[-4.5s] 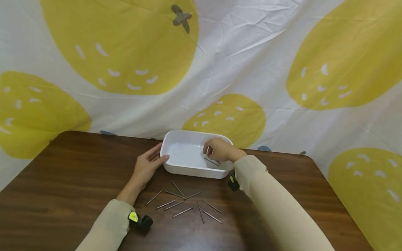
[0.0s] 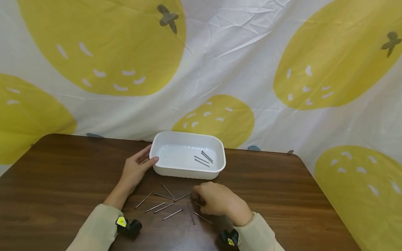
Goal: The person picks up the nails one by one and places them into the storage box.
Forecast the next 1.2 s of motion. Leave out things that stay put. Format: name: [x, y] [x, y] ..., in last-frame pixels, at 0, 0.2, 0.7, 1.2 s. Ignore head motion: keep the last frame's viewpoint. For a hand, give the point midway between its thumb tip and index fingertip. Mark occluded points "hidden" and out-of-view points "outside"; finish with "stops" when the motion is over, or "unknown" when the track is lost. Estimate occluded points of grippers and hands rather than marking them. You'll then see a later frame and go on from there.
metal nail: [200, 205] [200, 204] [199, 203] [198, 197]

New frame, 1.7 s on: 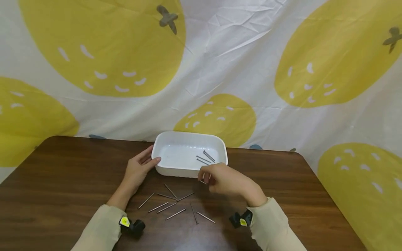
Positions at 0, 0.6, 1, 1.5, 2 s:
metal nail: [205, 183] [203, 161] [205, 154] stops
right hand: [208, 180] [205, 157] [205, 152] stops

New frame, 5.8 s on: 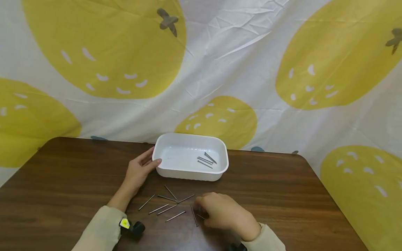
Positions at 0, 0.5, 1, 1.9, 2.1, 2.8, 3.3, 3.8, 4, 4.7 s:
metal nail: [202, 218] [201, 214] [202, 214] [203, 205] [202, 197] [203, 163] [205, 153] [204, 154] [204, 155] [206, 157]
right hand: [206, 210] [206, 209] [207, 210] [208, 199] [205, 193] [204, 161] [204, 152] stops

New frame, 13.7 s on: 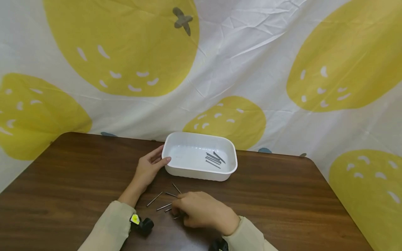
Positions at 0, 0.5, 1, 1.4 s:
metal nail: [180, 217] [182, 216] [184, 211] [187, 199]
right hand: [186, 211] [188, 213] [190, 206] [192, 194]

